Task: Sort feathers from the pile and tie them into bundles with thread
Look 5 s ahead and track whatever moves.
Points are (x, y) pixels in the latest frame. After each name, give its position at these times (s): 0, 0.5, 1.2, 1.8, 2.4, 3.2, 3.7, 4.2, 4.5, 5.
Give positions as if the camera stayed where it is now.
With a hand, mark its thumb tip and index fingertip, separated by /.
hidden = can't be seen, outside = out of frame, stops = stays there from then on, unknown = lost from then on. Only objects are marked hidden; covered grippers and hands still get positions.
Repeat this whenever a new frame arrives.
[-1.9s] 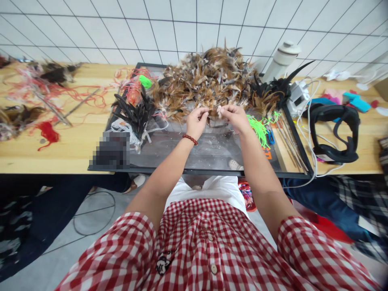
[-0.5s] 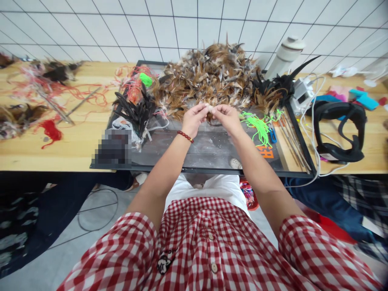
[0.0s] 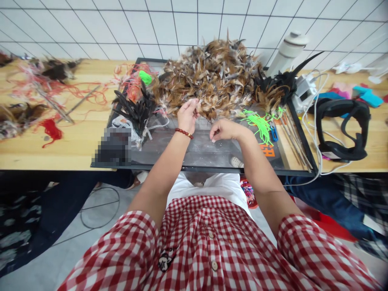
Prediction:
small bundle of brown feathers: (198, 108) (197, 111) (205, 111) (211, 115) (212, 116) (193, 109) (192, 108) (185, 103) (191, 107) (193, 108)
left hand: (195, 96)/(196, 97) (195, 98)/(197, 101) (210, 103)/(207, 106) (217, 109)/(214, 111) (218, 113)/(215, 117) (192, 95)/(194, 100) (190, 98)/(193, 102) (186, 94)/(188, 100) (191, 98)/(193, 102) (195, 98)/(195, 104)
right hand: (214, 141)/(211, 140) (277, 176)/(278, 182) (233, 120)/(229, 120) (216, 112)/(214, 114) (216, 109)/(214, 112) (222, 118)/(213, 117) (214, 113)/(208, 101) (226, 108)/(221, 101) (213, 111)/(213, 111) (213, 111)/(215, 115)

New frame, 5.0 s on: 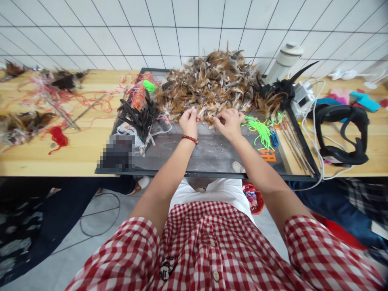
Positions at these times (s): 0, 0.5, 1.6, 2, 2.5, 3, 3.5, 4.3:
small bundle of brown feathers: (195, 115) (204, 116) (210, 120) (211, 122) (215, 124) (205, 118) (211, 120) (210, 120)
left hand: (197, 106)/(197, 111) (207, 108)/(206, 112) (215, 114)/(212, 118) (217, 115)/(214, 119) (221, 119)/(218, 122) (209, 111)/(208, 115) (215, 114)/(213, 116) (215, 114)/(212, 120)
right hand: (215, 117)/(216, 121) (211, 118)/(211, 122) (212, 114)/(212, 117) (218, 111)/(214, 111) (215, 116)/(215, 119) (215, 131)/(213, 130) (210, 117)/(215, 122) (221, 109)/(220, 112)

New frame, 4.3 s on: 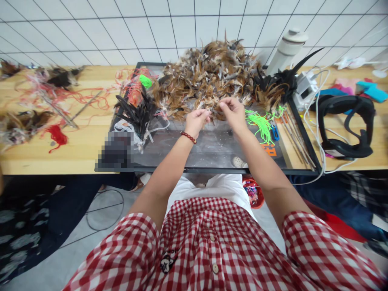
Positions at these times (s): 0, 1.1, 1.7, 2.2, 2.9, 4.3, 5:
right hand: (219, 103)/(218, 107) (211, 116)/(214, 118) (219, 105)/(219, 110) (224, 101)/(223, 105) (215, 110)/(215, 112) (210, 112)/(214, 116) (209, 113)/(215, 107)

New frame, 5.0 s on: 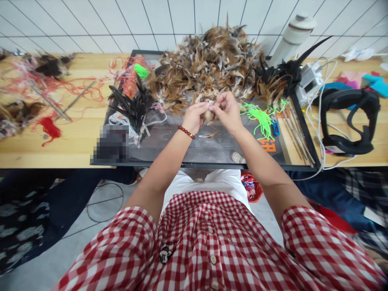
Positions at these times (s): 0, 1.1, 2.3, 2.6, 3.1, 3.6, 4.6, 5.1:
small bundle of brown feathers: (209, 112) (212, 112) (206, 109) (205, 112) (206, 110) (196, 105) (207, 113) (199, 106)
left hand: (212, 103)/(211, 105) (219, 105)/(214, 113) (208, 99)/(208, 102) (209, 100)/(210, 103) (209, 99)/(209, 102) (196, 92)/(198, 98) unknown
right hand: (207, 106)/(214, 100) (213, 107)/(212, 107) (215, 100)/(218, 103) (219, 96)/(219, 97) (210, 107)/(208, 107) (215, 116)/(210, 115) (206, 108)/(215, 108) (208, 134)/(208, 137)

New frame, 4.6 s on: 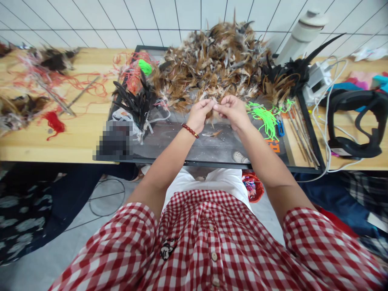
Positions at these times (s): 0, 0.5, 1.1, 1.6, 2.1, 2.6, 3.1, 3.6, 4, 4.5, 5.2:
small bundle of brown feathers: (211, 111) (203, 103) (211, 107) (213, 107) (213, 113) (207, 104) (202, 101) (201, 101) (202, 101) (208, 108) (212, 108)
slender brown feather: (213, 134) (210, 135) (215, 109) hidden hidden hidden hidden hidden hidden hidden hidden
gray-white downy feather: hidden hidden hidden hidden hidden hidden hidden hidden (213, 119) (217, 104) (213, 106)
right hand: (210, 106)/(220, 106) (211, 133)/(211, 135) (211, 100)/(218, 110) (217, 98)/(214, 97) (216, 102)/(217, 106) (219, 105)/(220, 107) (220, 118)/(221, 119) (217, 116)/(218, 118) (221, 114)/(218, 111) (215, 103)/(220, 108) (211, 106)/(215, 105)

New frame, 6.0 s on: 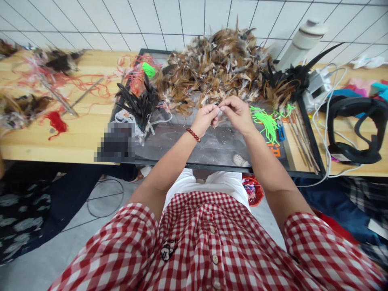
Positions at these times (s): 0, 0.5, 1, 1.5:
small bundle of brown feathers: (217, 115) (215, 113) (204, 105) (213, 114)
left hand: (224, 106)/(218, 114) (222, 102)/(218, 112) (207, 94)/(207, 103) (217, 102)/(216, 106)
right hand: (220, 107)/(218, 108) (218, 108)/(211, 101) (218, 125)/(214, 125) (216, 104)/(217, 108)

